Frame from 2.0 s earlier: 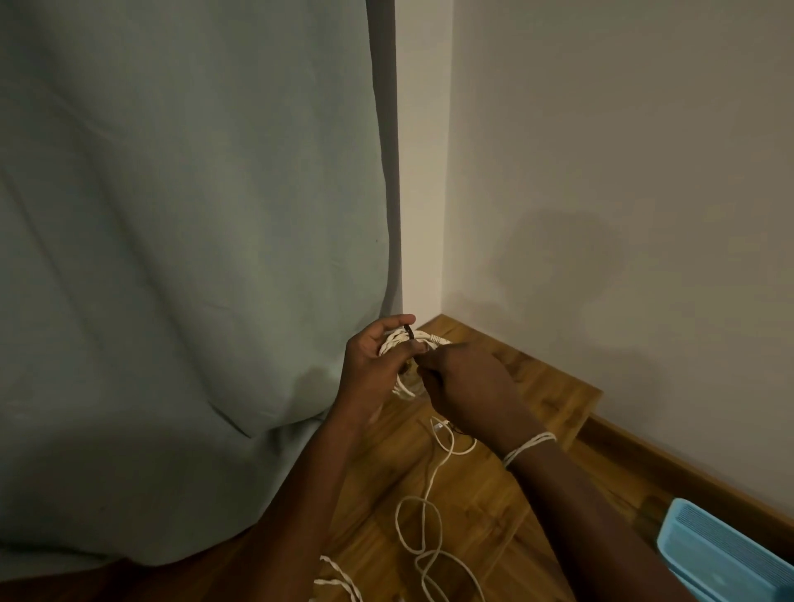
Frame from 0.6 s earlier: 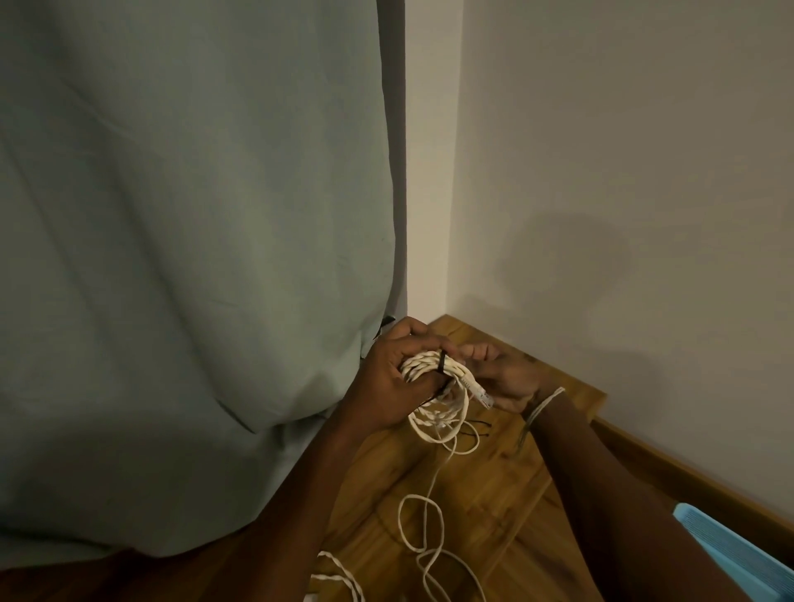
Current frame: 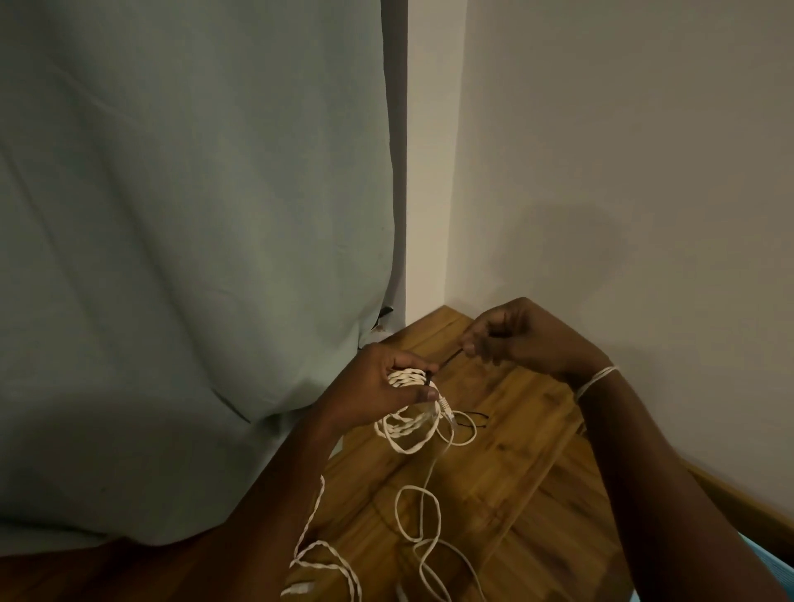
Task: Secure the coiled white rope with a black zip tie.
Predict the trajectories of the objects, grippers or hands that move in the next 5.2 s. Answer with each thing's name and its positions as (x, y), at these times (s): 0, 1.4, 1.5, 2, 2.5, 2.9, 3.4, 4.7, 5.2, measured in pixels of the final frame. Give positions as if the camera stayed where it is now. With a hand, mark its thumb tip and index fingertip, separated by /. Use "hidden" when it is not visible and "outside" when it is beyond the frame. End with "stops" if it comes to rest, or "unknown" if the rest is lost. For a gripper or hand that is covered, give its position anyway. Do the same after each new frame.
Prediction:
white twisted rope: (409, 410) (419, 336) (418, 336) (424, 338) (425, 337) (423, 336) (430, 337) (440, 335) (445, 335)
black zip tie: (442, 365) (439, 298) (438, 297) (442, 297) (443, 296) (443, 295) (447, 298) (454, 297) (460, 297)
left hand: (437, 389)/(437, 361) (435, 311)/(429, 281) (435, 311)/(429, 281) (444, 313)/(432, 296) (447, 310)/(433, 292) (444, 309)/(432, 290) (448, 309)/(436, 290) (460, 310)/(444, 281) (464, 309)/(454, 281)
right hand: (467, 341)/(459, 343) (467, 294)/(453, 295) (466, 293)/(452, 294) (467, 293)/(455, 294) (464, 290)/(455, 290) (465, 289)/(458, 292) (475, 289)/(466, 297) (473, 292)/(461, 296) (472, 292)/(460, 291)

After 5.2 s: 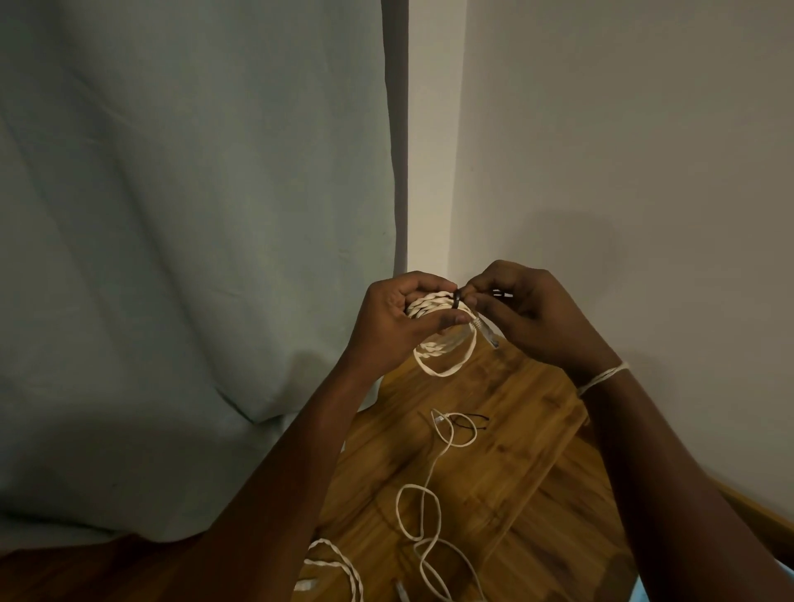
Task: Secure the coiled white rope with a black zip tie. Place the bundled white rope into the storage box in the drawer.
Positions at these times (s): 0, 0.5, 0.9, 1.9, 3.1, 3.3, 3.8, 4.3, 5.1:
white twisted rope: (443, 334) (446, 331) (437, 332) (447, 339) (485, 335) (478, 336) (492, 316) (506, 295) (689, 563)
black zip tie: (458, 298) (463, 295) (452, 298) (467, 306) (500, 301) (495, 302) (471, 292) (514, 263) (702, 533)
left hand: (462, 310)/(452, 282) (464, 309)/(454, 282) (460, 312)/(440, 281) (470, 317)/(454, 290) (452, 309)/(467, 287) (448, 303)/(462, 295) (414, 296)/(424, 298) (408, 311)/(412, 304) (661, 553)/(660, 546)
right hand: (469, 293)/(458, 292) (487, 286)/(473, 287) (467, 294)/(454, 285) (472, 311)/(455, 290) (497, 305)/(486, 287) (491, 306)/(478, 288) (507, 290)/(500, 269) (526, 277)/(525, 261) (719, 548)/(702, 523)

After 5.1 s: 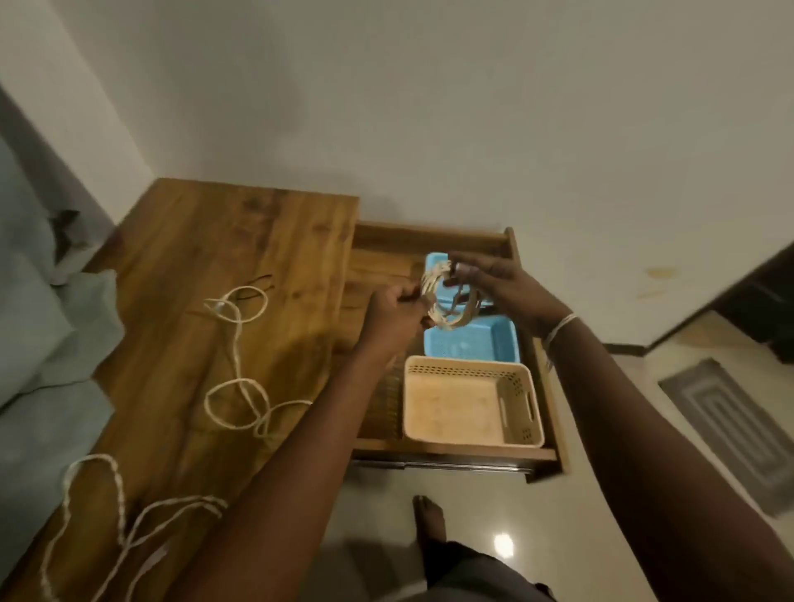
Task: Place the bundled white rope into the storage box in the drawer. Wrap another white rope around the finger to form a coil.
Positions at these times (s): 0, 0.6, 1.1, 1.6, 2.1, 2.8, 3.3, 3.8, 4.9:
white twisted rope: (449, 293) (481, 386) (472, 380) (460, 379) hidden hidden hidden hidden hidden
black zip tie: (450, 267) (479, 378) hidden hidden hidden hidden hidden hidden hidden
white twisted rope: (124, 528) (124, 528) (124, 528) (124, 528) (124, 528) (153, 567) (58, 531) outside outside
left hand: (432, 298)/(430, 294) (464, 395)/(463, 398) (463, 378)/(453, 384) (346, 298)/(352, 301) outside/(1, 515) outside outside outside outside
right hand: (462, 271)/(449, 260) (487, 382)/(484, 385) (479, 378)/(482, 381) (377, 295)/(395, 302) (92, 478)/(102, 465) (104, 576)/(102, 540) outside outside outside

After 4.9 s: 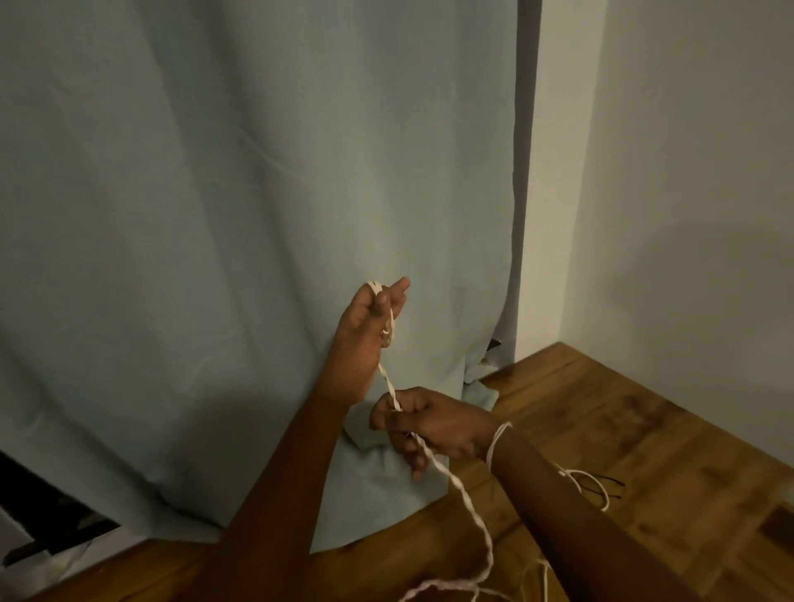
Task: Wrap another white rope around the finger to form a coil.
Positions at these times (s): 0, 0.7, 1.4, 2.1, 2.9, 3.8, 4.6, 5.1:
white twisted rope: (416, 434) (400, 335) (389, 338) (371, 323) (406, 329) (406, 378) (433, 426) (496, 443)
left hand: (387, 296)/(403, 297) (386, 305)/(414, 314) (384, 325)/(394, 358) (403, 334)/(403, 341) (383, 295)/(397, 315) (421, 371)/(419, 400) (425, 383)/(444, 411) (482, 403)/(495, 428)
right hand: (382, 422)/(371, 428) (414, 332)/(415, 353) (426, 303)/(423, 298) (414, 361)/(411, 366) (432, 322)/(436, 342) (449, 355)/(442, 350) (455, 384)/(442, 387) (526, 409)/(504, 409)

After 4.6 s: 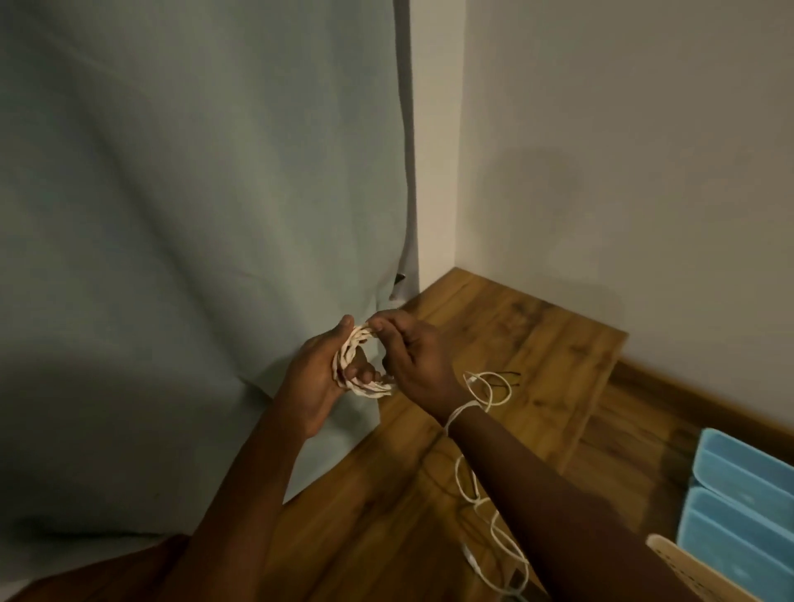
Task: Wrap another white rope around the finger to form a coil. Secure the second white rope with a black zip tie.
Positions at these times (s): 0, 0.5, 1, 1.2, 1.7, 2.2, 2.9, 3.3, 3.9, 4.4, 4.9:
white twisted rope: (362, 362) (428, 360) (433, 372) (431, 372) (449, 359) (444, 350) (440, 349) (446, 342) (448, 324) (471, 356) (496, 353)
black zip tie: (502, 372) (502, 372) (502, 372) (500, 370) (521, 370) (492, 331) hidden hidden hidden (479, 301) (506, 292)
left hand: (350, 320)/(373, 344) (405, 331)/(420, 351) (409, 348)/(419, 366) (406, 349)/(416, 368) (422, 336)/(434, 356) (425, 321)/(432, 346) (417, 334)/(436, 363) (419, 324)/(416, 332) (419, 309)/(420, 316) (466, 304)/(469, 303) (494, 301)/(491, 291)
right hand: (381, 315)/(367, 321) (444, 328)/(424, 333) (505, 383)/(502, 375) (505, 392)/(503, 382) (534, 386)/(540, 386) (501, 346)/(500, 350) (434, 362)/(428, 364) (436, 357)/(429, 356) (450, 332)/(448, 348) (480, 307)/(473, 302) (507, 312)/(508, 301)

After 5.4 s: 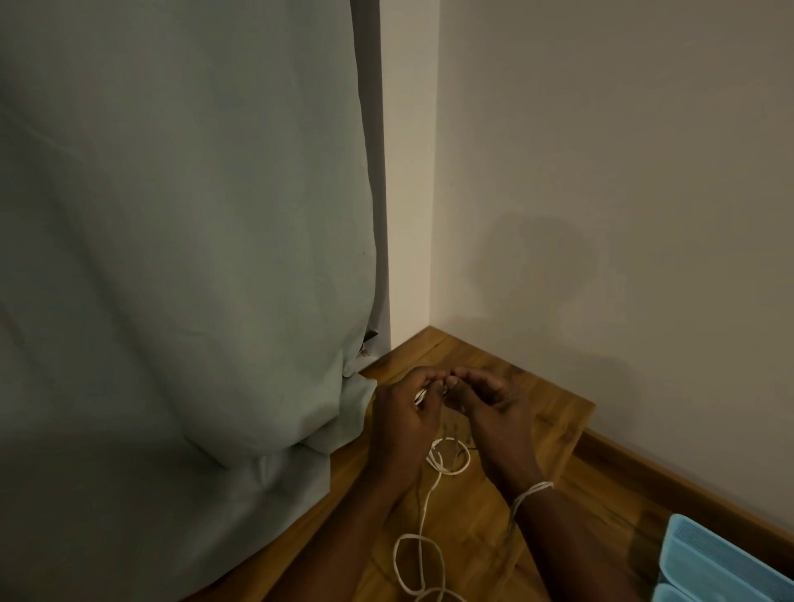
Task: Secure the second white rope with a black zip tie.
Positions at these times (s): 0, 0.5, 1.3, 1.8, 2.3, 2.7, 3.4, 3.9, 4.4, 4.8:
white twisted rope: (429, 422) (431, 422) (422, 435) (430, 448) (439, 435) (443, 427) (447, 433) (438, 430) stops
black zip tie: (445, 382) (444, 383) (434, 388) (445, 399) (458, 386) (464, 386) (465, 389) (455, 389) (455, 385) (460, 395)
left hand: (441, 379)/(443, 372) (437, 378)/(439, 369) (431, 380)/(435, 375) (441, 391)/(444, 383) (459, 391)/(458, 384) (461, 388)/(451, 393) (469, 393)/(463, 394) (462, 403)/(454, 396) (459, 395)/(456, 380) (460, 406)/(459, 403)
right hand: (455, 383)/(451, 371) (454, 381)/(448, 373) (442, 386)/(436, 380) (450, 391)/(444, 400) (468, 376)/(461, 389) (480, 368)/(464, 381) (482, 358)/(469, 373) (466, 360)/(456, 383) (469, 355)/(455, 371) (477, 362)/(465, 379)

